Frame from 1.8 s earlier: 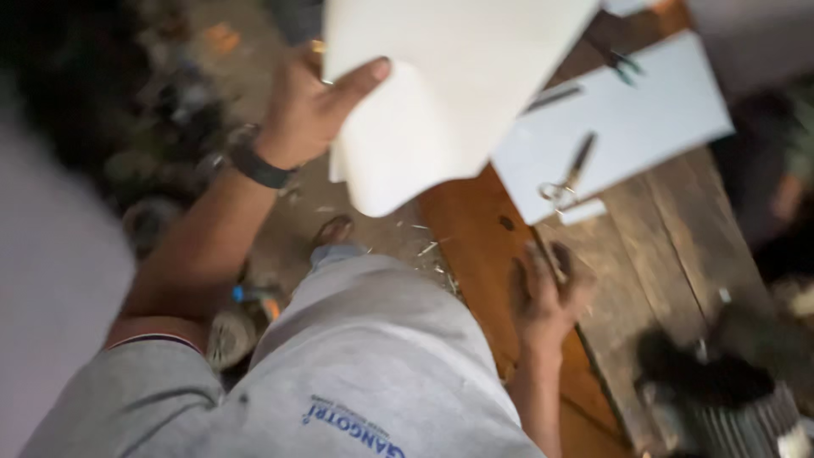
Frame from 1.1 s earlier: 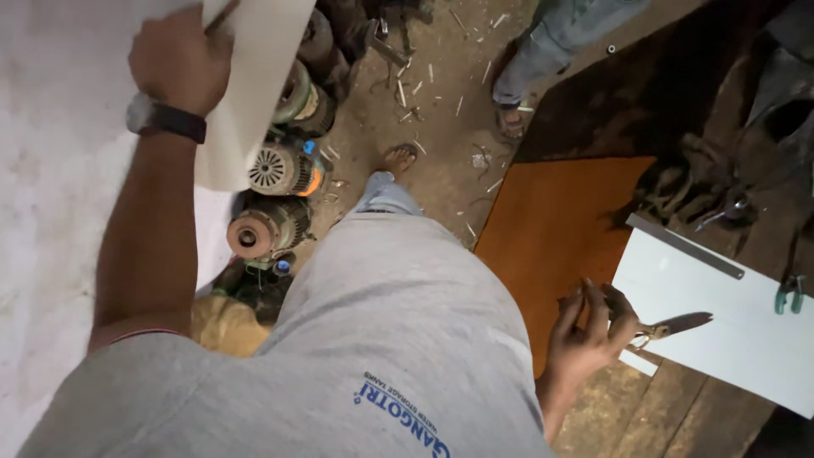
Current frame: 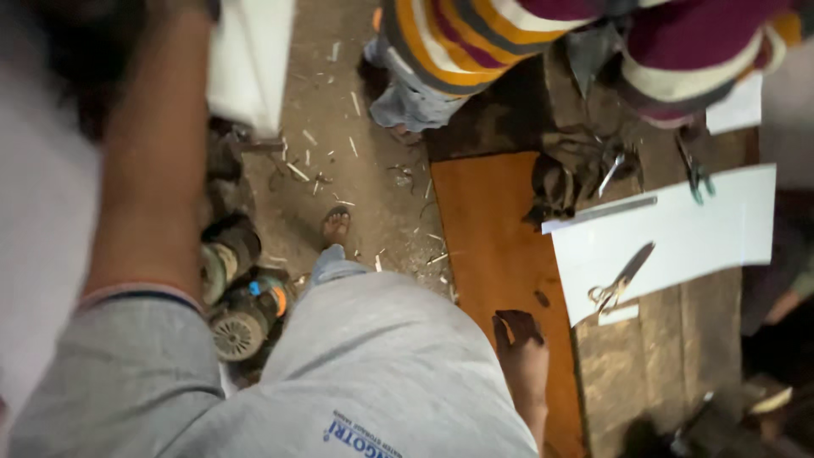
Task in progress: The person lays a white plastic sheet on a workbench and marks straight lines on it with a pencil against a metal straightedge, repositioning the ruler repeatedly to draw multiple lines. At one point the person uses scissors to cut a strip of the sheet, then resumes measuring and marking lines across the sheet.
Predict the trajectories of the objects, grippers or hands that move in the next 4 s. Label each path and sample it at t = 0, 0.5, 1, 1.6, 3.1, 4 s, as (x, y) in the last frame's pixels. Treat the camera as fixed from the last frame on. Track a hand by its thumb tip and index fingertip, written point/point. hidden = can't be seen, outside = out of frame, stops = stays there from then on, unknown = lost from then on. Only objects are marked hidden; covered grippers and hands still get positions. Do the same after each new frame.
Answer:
glossy white plastic sheet: (668, 235) (668, 235) (668, 235) (668, 235) (668, 235) (699, 416)
thin pencil: (258, 88) (344, 194) (401, 265) (561, 331) (640, 306) (627, 318)
small white plastic strip: (618, 314) (618, 314) (618, 314) (618, 314) (565, 367) (615, 395)
right hand: (496, 318)/(499, 312) (442, 399)/(445, 399) (488, 428)/(490, 421) (574, 420)/(579, 415) (597, 373)/(586, 369) (648, 401)/(649, 395)

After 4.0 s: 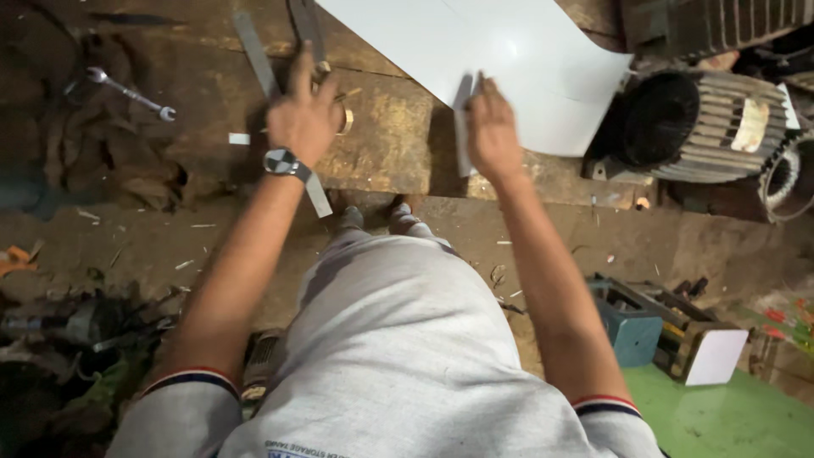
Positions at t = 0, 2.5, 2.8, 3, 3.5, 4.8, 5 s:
glossy white plastic sheet: (502, 57) (523, 64) (530, 92) stops
thin pencil: (343, 95) hidden (379, 84) (382, 92) (431, 155) (431, 200) (453, 185)
small white plastic strip: (463, 127) (451, 145) (421, 156) (421, 156) hidden (397, 194) (397, 185)
right hand: (473, 103)/(471, 91) (452, 160)/(449, 129) (455, 138)/(457, 115) (473, 144)/(468, 132) (440, 169)/(413, 175) (413, 200)/(412, 181) (438, 177)/(430, 156)

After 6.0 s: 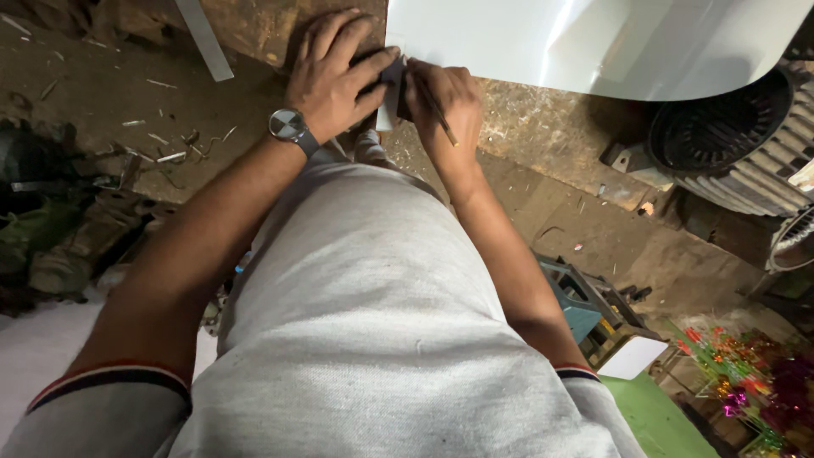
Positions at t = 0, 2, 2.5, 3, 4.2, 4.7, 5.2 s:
thin pencil: (431, 104) outside outside (524, 30) (461, 63) stops
steel ruler: (202, 36) (202, 36) (202, 36) (202, 36) outside outside outside
small white plastic strip: (389, 92) hidden hidden outside hidden hidden hidden
right hand: (410, 76)/(415, 59) outside unknown

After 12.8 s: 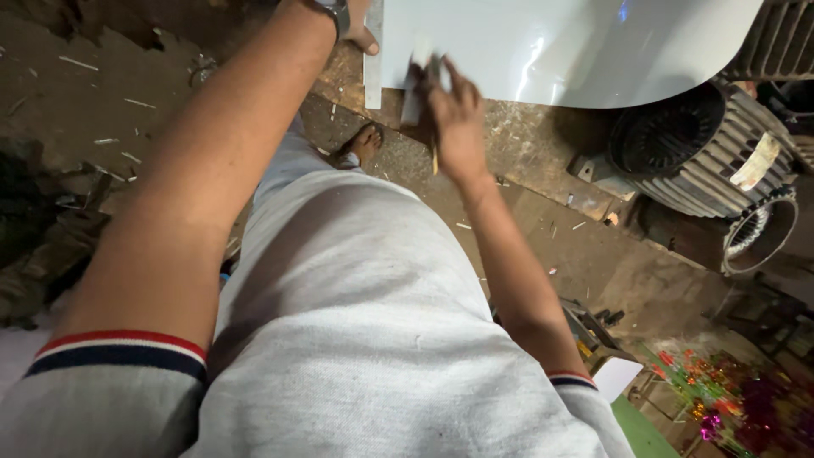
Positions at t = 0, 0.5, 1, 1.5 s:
thin pencil: (432, 127) (410, 147) (440, 129) (441, 132)
small white plastic strip: (415, 87) (389, 113) stops
right hand: (431, 106)/(425, 82) (400, 141)/(397, 124) (431, 122)/(428, 99) (425, 116)/(429, 102)

